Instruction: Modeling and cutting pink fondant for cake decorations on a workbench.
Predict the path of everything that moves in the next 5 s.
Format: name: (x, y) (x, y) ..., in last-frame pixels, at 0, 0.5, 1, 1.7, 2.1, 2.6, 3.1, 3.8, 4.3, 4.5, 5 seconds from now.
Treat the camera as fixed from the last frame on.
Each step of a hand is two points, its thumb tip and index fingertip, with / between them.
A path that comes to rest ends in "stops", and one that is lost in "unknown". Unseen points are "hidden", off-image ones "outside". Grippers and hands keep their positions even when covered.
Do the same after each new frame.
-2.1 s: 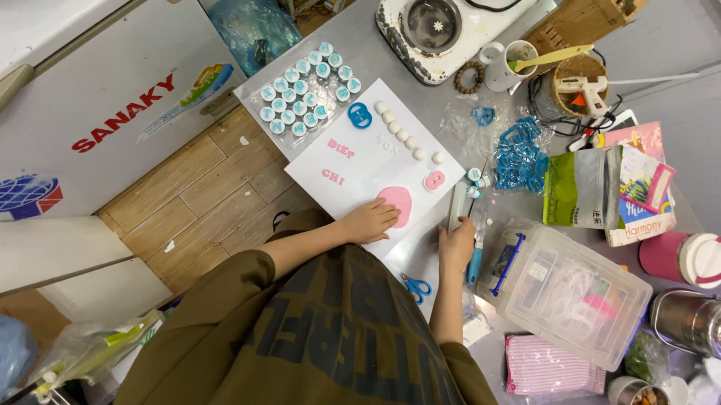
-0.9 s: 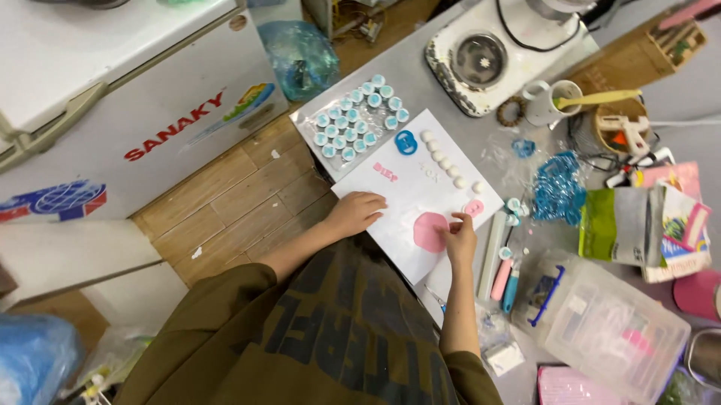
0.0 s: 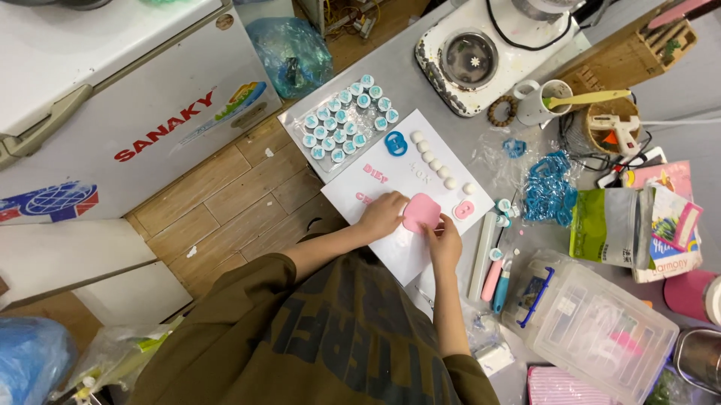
white and teal letter plunger cutter: hidden hidden hidden hidden (335, 109) (359, 126) (401, 190) (419, 209) (413, 204) (407, 203) hidden
left hand: (403, 218)/(406, 202) (387, 252)/(402, 217) (375, 219)/(382, 199) (336, 116)/(331, 106) (339, 117)/(333, 105) (357, 135)/(362, 119) (382, 189)/(402, 174) (357, 208)/(368, 197) (358, 211)/(365, 200) (363, 211)/(370, 200) (367, 204)/(374, 194)
right hand: (425, 226)/(438, 217) (400, 247)/(420, 226) (392, 249)/(409, 226) (397, 250)/(411, 230) (397, 248)/(412, 229) (402, 221)/(409, 210) (417, 195)/(412, 186) (411, 209)/(423, 207) (408, 207)/(418, 200) (406, 208)/(411, 199) (407, 214)/(404, 204)

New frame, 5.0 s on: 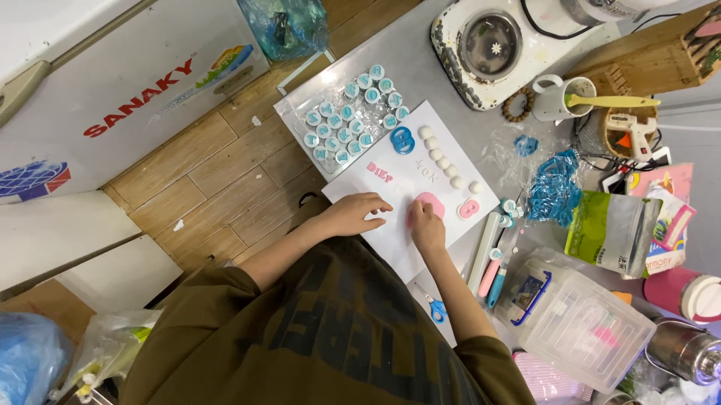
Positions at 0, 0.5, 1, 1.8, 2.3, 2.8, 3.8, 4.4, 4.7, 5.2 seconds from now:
white and teal letter plunger cutter: hidden hidden hidden (464, 219) (467, 281) (470, 294) (488, 317) (465, 275) (464, 267) (442, 256)
small pink fondant letter cutout: hidden hidden hidden hidden (468, 281) (474, 298) hidden hidden hidden hidden
left hand: (382, 223)/(389, 210) (388, 235)/(393, 225) (396, 243)/(415, 230) (403, 239)/(414, 217) (462, 301)/(478, 284) (469, 312)/(483, 299) (492, 341)/(502, 326) (462, 288)/(479, 279) (458, 280)/(467, 268) (440, 264)/(438, 249)
right hand: (419, 218)/(416, 209) (421, 216)/(418, 206) (418, 214)/(423, 204) (468, 224)/(465, 213) (472, 286)/(458, 258) (476, 294)/(477, 272) (509, 320)/(472, 273) (468, 272)/(464, 258) (458, 268)/(456, 254) (441, 267)/(447, 250)

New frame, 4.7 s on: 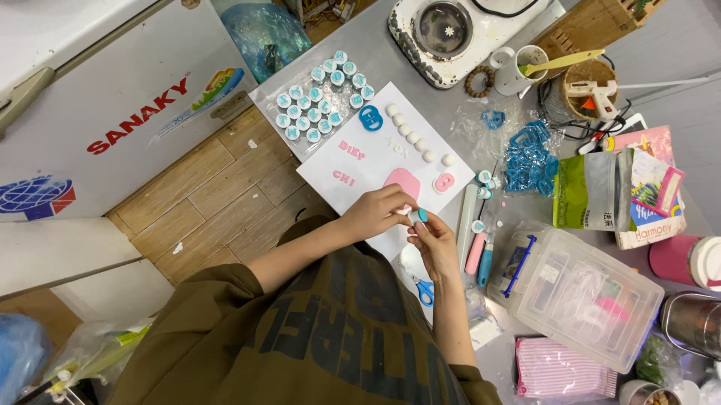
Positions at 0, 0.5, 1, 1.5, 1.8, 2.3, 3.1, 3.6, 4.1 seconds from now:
white and teal letter plunger cutter: (418, 216) (402, 214) (397, 225) (414, 265) (406, 266) (364, 249) (354, 244) (365, 235) (359, 238)
small pink fondant letter cutout: hidden hidden hidden (425, 257) (425, 240) (393, 183) hidden hidden hidden
left hand: (407, 221)/(414, 208) (398, 219)/(397, 207) (390, 228)/(396, 219) (408, 263)/(416, 257) (401, 269)/(410, 260) (359, 254)/(362, 240) (348, 250)/(352, 236) (359, 242)/(364, 229) (354, 245)/(357, 232)
right hand: (418, 224)/(416, 212) (402, 226)/(407, 210) (393, 235)/(404, 226) (425, 270)/(426, 246) (428, 244)/(424, 243) (406, 179)/(392, 179) (372, 154)/(374, 159) (405, 184)/(409, 179) (390, 171)/(394, 164)

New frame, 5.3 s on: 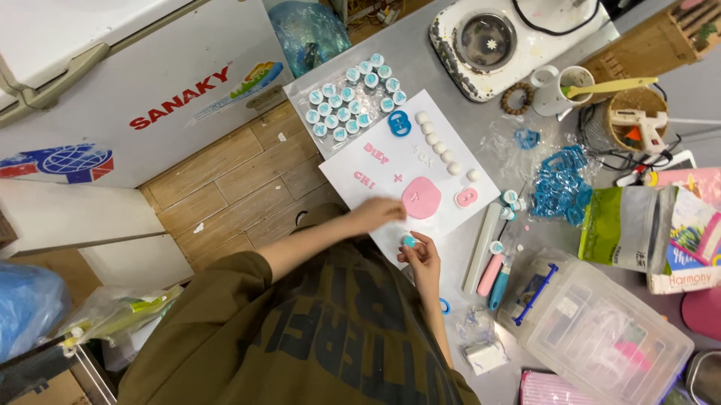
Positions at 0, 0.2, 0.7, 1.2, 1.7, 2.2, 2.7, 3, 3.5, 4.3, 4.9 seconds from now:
white and teal letter plunger cutter: (408, 242) (419, 245) (451, 241) (449, 247) stops
blue-handled knife: (506, 268) (506, 268) (506, 268) (506, 259) (510, 262) (396, 236) (374, 213) stops
left hand: (403, 219)/(402, 217) (400, 190)/(398, 177) (393, 204)/(398, 178) (387, 215)/(389, 187) (360, 219)/(362, 203) (382, 206)/(387, 178) (379, 200)/(388, 177) (382, 198)/(388, 175) (381, 197)/(388, 173) (378, 197)/(385, 174) (391, 179)/(391, 169)
right hand: (406, 248)/(411, 233) (415, 251)/(420, 240) (453, 249)/(468, 239) (486, 270)/(502, 261) (501, 276)/(517, 280) (388, 252)/(413, 229) (367, 236)/(392, 214) stops

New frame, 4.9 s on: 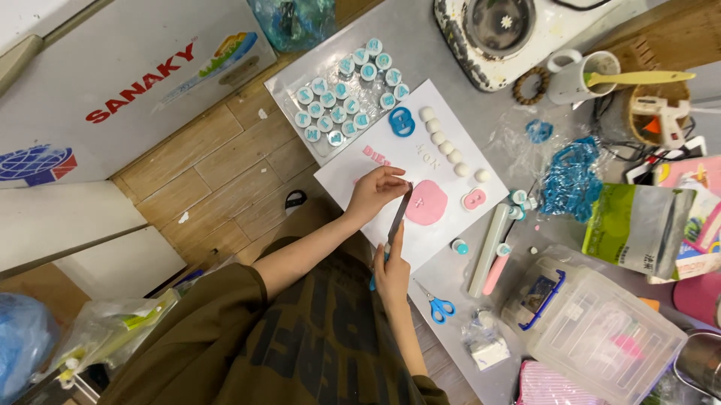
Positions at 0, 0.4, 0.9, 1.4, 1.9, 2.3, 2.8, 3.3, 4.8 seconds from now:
blue-handled knife: (391, 237) (418, 256) (470, 293) (458, 267) (419, 231) (472, 285) (475, 291) stops
small pink fondant letter cutout: (409, 185) (412, 183) (434, 232) (413, 237) (423, 226) (438, 280) (432, 288) (434, 300) (434, 309)
left hand: (405, 187)/(403, 173) (405, 186)/(407, 174) (426, 236)/(430, 225) (408, 244)/(409, 231) (405, 254)/(414, 238) (432, 294)/(433, 286) (427, 308)/(430, 296) (428, 316)/(432, 304) (431, 311)/(434, 299)
right hand: (381, 245)/(405, 221) (408, 259)/(436, 239) (458, 277)/(487, 265) (425, 254)/(467, 227) (406, 218)/(428, 200) (439, 278)/(469, 246) (439, 285)/(475, 247) (440, 289)/(479, 247) (433, 291)/(476, 247)

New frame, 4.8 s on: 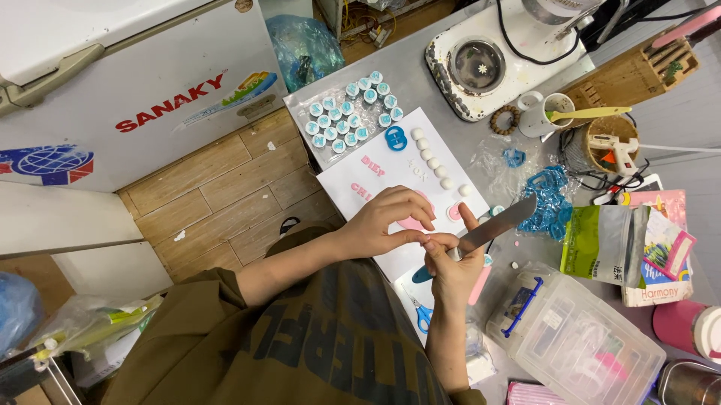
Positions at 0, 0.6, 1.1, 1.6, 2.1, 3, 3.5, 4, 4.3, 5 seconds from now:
blue-handled knife: (461, 246) (423, 254) (423, 246) (424, 243) (436, 239) (435, 243) (435, 244) (447, 247) stops
small pink fondant letter cutout: (426, 239) (378, 200) (390, 211) (403, 222) (415, 234) (422, 233) stops
left hand: (424, 240)/(426, 228) (375, 191)/(376, 186) (377, 204)/(377, 198) (386, 211)/(383, 207) (410, 238)/(408, 231) (415, 238)/(416, 234) (417, 235)/(419, 233) (417, 234)/(416, 232) (416, 233)/(421, 226) (418, 233)/(421, 228)
right hand: (425, 240)/(462, 207) (403, 259)/(425, 231) (411, 243)/(434, 226) (404, 238)/(437, 222) (417, 235)/(434, 208) (424, 233)/(435, 209) (424, 235)/(434, 209) (419, 237)/(450, 207) stops

